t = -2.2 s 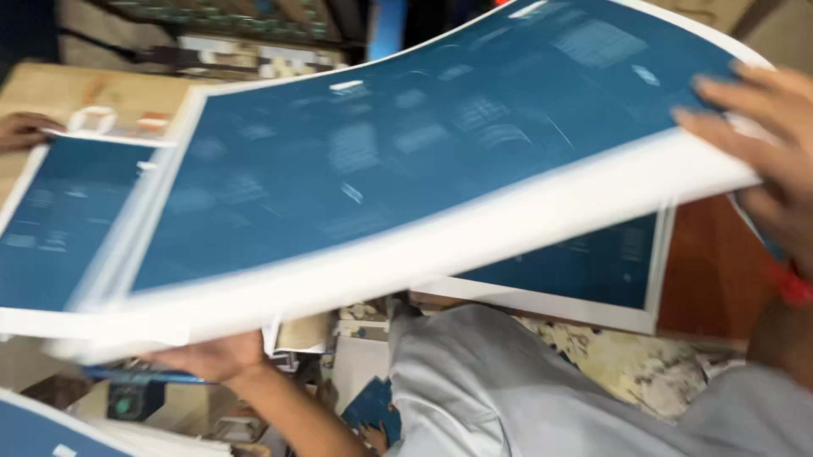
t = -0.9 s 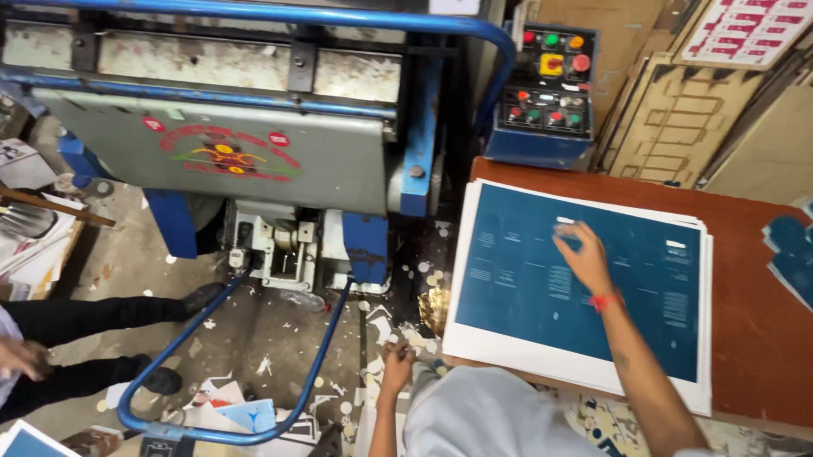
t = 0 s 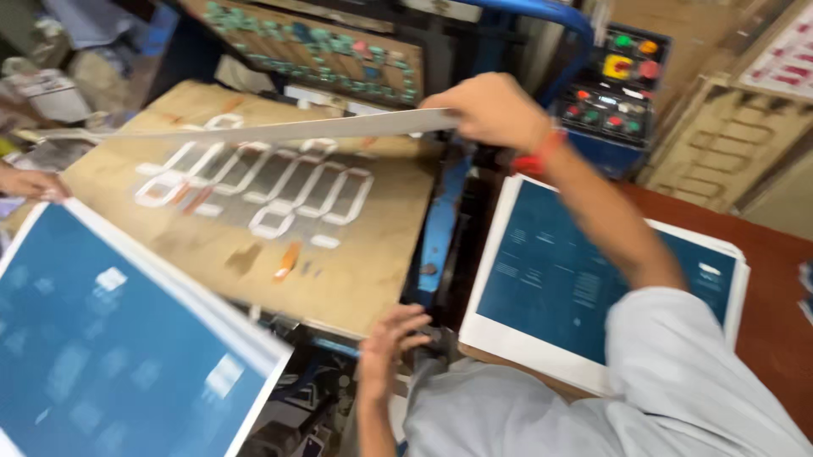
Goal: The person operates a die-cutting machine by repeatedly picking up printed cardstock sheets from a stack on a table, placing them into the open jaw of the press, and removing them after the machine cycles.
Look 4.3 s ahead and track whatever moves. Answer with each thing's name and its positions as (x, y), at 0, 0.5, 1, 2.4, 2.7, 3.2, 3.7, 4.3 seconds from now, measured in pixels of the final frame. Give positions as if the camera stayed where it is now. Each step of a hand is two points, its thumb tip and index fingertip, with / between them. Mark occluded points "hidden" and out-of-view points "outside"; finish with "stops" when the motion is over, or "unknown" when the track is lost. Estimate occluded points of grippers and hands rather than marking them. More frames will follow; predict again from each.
blue printed cardstock sheet: (267, 127) (650, 290) (632, 314) (607, 291) (607, 291) hidden hidden hidden
blue printed cardstock sheet: (114, 349) (114, 349) hidden (225, 111) (492, 203) (636, 313) (637, 309) (618, 307)
left hand: (381, 324)/(405, 306) (458, 294)/(449, 269) (487, 325)/(479, 304) (395, 318)/(403, 309) (306, 321)/(332, 294) (495, 312)/(481, 296) (498, 314)/(474, 296) (399, 360)/(396, 354)
right hand: (458, 121)/(430, 109) outside (711, 403)/(745, 395) (383, 121)/(362, 111) (769, 195)/(744, 170) (717, 440)/(714, 406) (690, 401)/(722, 396) (507, 126)/(502, 124)

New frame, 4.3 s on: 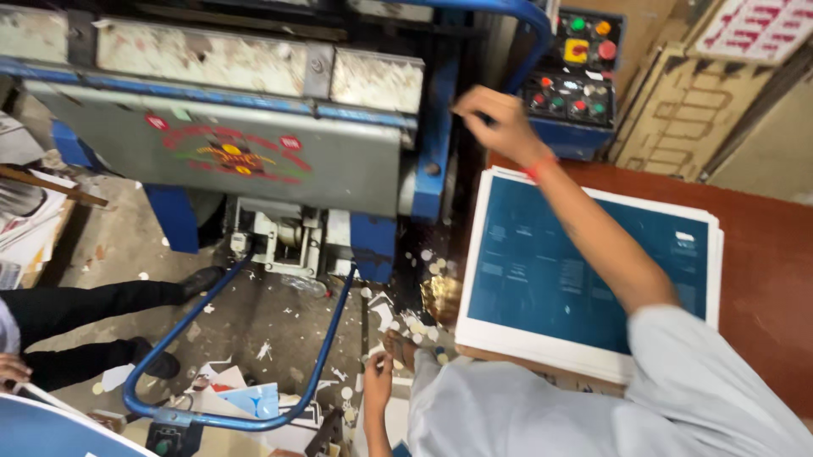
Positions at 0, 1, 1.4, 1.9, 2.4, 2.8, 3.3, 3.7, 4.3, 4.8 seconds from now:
blue printed cardstock sheet: hidden (625, 242) (631, 277) (629, 289) (614, 262) (614, 262) (614, 262) (614, 262) hidden hidden
blue printed cardstock sheet: hidden (282, 217) (282, 217) (264, 171) (250, 134) (240, 108) (429, 168) (621, 265) (616, 287) (613, 263)
left hand: (392, 351)/(389, 346) (311, 310)/(327, 267) (492, 304)/(487, 284) (488, 306)/(462, 290) (412, 328)/(412, 321) (398, 315)/(408, 299) (253, 329)/(284, 287) (473, 301)/(467, 290) (484, 313)/(479, 287) (455, 307)/(454, 299)
right hand: (470, 114)/(465, 112) outside (712, 388)/(701, 369) (672, 371)/(702, 340) (534, 132)/(532, 128) (343, 140)/(323, 117) (734, 165)/(678, 138) (790, 372)/(753, 344) (661, 353)/(681, 334) (562, 187)/(557, 173)

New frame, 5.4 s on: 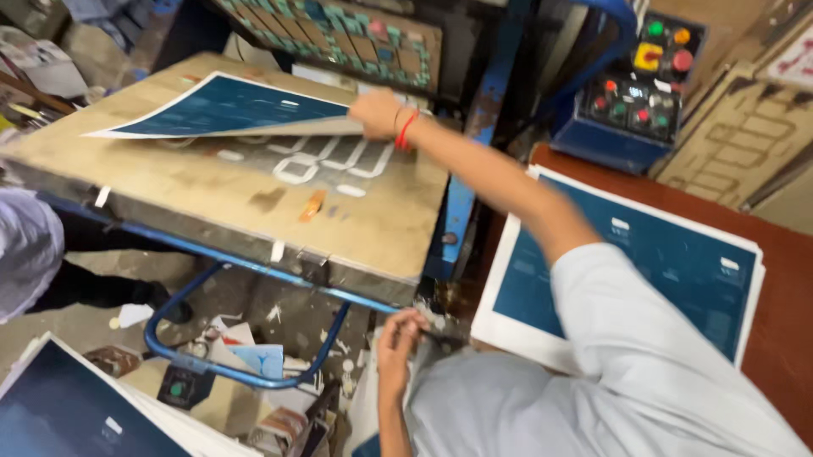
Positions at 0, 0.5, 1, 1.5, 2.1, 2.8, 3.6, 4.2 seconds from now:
blue printed cardstock sheet: (241, 112) (674, 252) (650, 309) (654, 314) (637, 283) stops
blue printed cardstock sheet: hidden (291, 200) (291, 200) (291, 200) (291, 200) (479, 129) (649, 313) (630, 299)
left hand: (412, 325)/(415, 315) (341, 314)/(343, 280) (508, 298)/(500, 267) (510, 304)/(498, 288) (409, 332)/(415, 325) (289, 300)/(337, 255) (508, 310)/(498, 286) (487, 320)/(458, 297)
right hand: (374, 124)/(369, 116) outside (697, 431)/(703, 406) (716, 364)/(757, 359) (454, 88)/(458, 53) (692, 129)/(637, 112) (737, 447)/(725, 425) (664, 296)/(671, 283)

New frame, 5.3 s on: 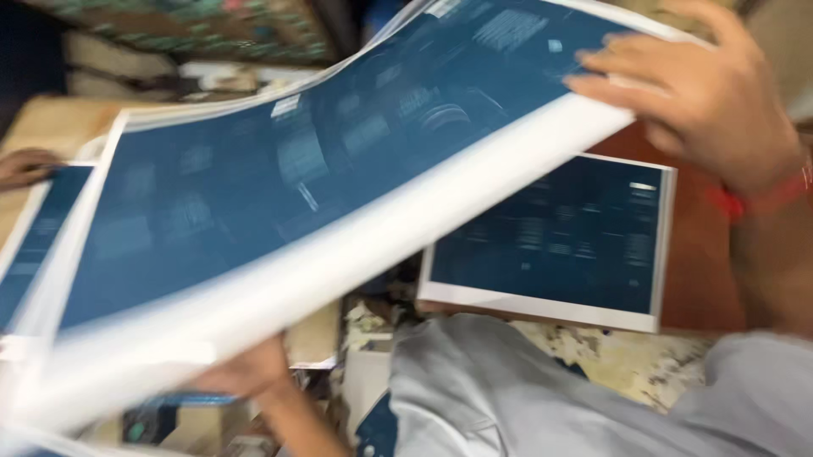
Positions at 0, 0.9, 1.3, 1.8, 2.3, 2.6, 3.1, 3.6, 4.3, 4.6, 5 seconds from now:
blue printed cardstock sheet: (546, 241) (532, 259) (496, 261) (608, 308) stops
blue printed cardstock sheet: (337, 184) (651, 199) (620, 215) (529, 211) (529, 211) (529, 211) (529, 211) (529, 211) (529, 211) (633, 90) (661, 105)
blue printed cardstock sheet: (38, 241) hidden hidden hidden (79, 160) (429, 244) (571, 223) (568, 232) (560, 237) (549, 237) (568, 216)
left hand: (179, 339)/(212, 277) (508, 289)/(465, 269) (468, 276)/(420, 264) (404, 280)/(379, 277) (335, 316)/(351, 290) (260, 315)/(268, 280) (463, 247)/(442, 231) (463, 244)/(429, 243) (453, 272)/(425, 276) (493, 296)/(497, 309) (518, 277)/(519, 290)
right hand: (626, 102)/(581, 97) (601, 307)/(622, 266) (535, 311)/(552, 274) (346, 148)/(347, 111) (298, 113)/(254, 98) (713, 181)/(669, 186) (680, 321)/(677, 293) (687, 241)/(729, 239) (654, 202)/(660, 193) (564, 129)/(564, 119) (553, 144)/(555, 135)

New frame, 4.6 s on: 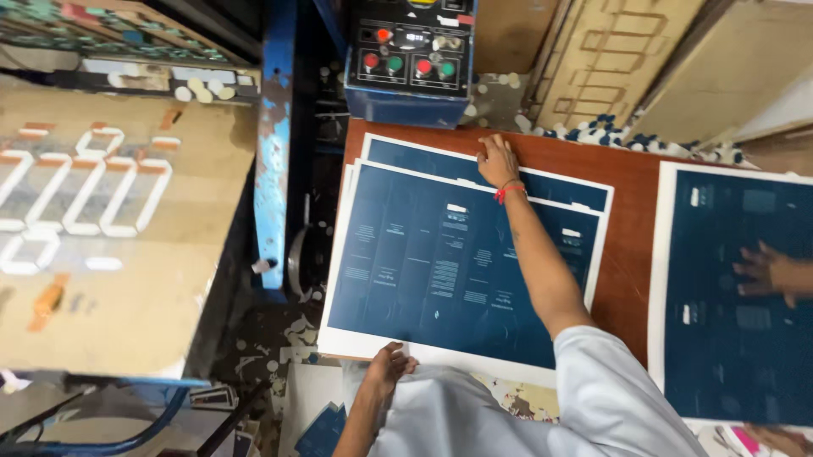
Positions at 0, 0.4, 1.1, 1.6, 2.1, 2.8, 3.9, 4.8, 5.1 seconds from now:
blue printed cardstock sheet: (426, 358) (426, 358) (353, 262) (361, 264) (347, 276) hidden hidden hidden hidden
blue printed cardstock sheet: (470, 170) (489, 199) (530, 262) (540, 335) hidden hidden hidden hidden hidden
blue printed cardstock sheet: (464, 269) (481, 249) (481, 278) (492, 284) (456, 286) (456, 286) hidden hidden hidden
blue printed cardstock sheet: hidden (77, 252) hidden hidden hidden outside (482, 279) (255, 382) (255, 382)
left hand: (400, 335)/(408, 346) (427, 315)/(431, 326) (340, 342)/(333, 350) (346, 347)/(339, 361) (318, 353)/(321, 351) outside/(68, 416) (380, 283)/(342, 264) (260, 370)/(265, 353) outside/(122, 396)
right hand: (477, 154)/(479, 143) (467, 170)/(470, 159) (474, 191)/(481, 184) (504, 189)/(504, 185) (111, 124)/(70, 71) (439, 230)/(363, 217) (592, 274)/(631, 264) (98, 180)/(77, 166) (150, 173)/(60, 161)

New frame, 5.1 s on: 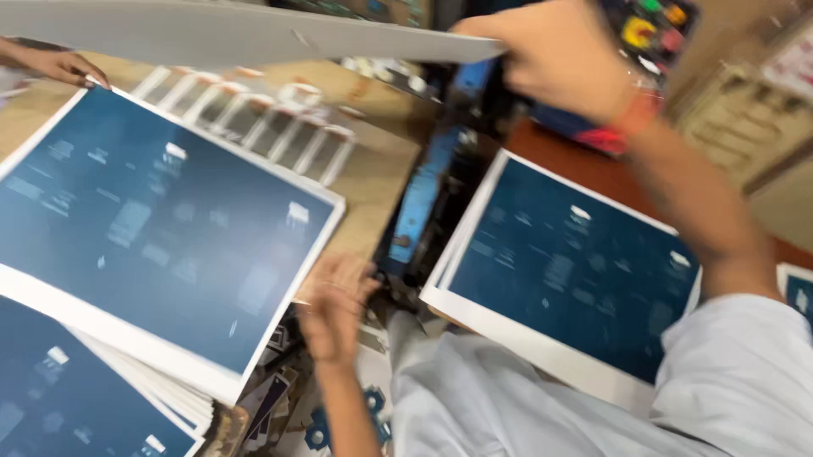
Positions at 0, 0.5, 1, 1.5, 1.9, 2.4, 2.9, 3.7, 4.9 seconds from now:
blue printed cardstock sheet: (241, 36) (616, 264) (601, 271) (583, 270) (583, 270) (583, 270) hidden hidden hidden
blue printed cardstock sheet: (152, 235) (152, 235) (152, 235) (152, 235) (152, 235) (341, 12) (612, 284) (596, 277) (587, 273)
left hand: (308, 294)/(333, 254) (458, 261)/(452, 244) (492, 280)/(450, 243) (420, 291)/(403, 274) (374, 298)/(376, 290) (272, 243)/(310, 211) (469, 271)/(468, 243) (467, 279)/(440, 250) (422, 263)/(425, 259)
right hand: (510, 69)/(470, 37) (734, 380)/(713, 360) (638, 365)/(657, 341) (570, 170)/(572, 167) (377, 27)/outside (511, 25)/(480, 3) (793, 419)/(778, 394) (658, 325)/(692, 310) (505, 46)/(495, 46)

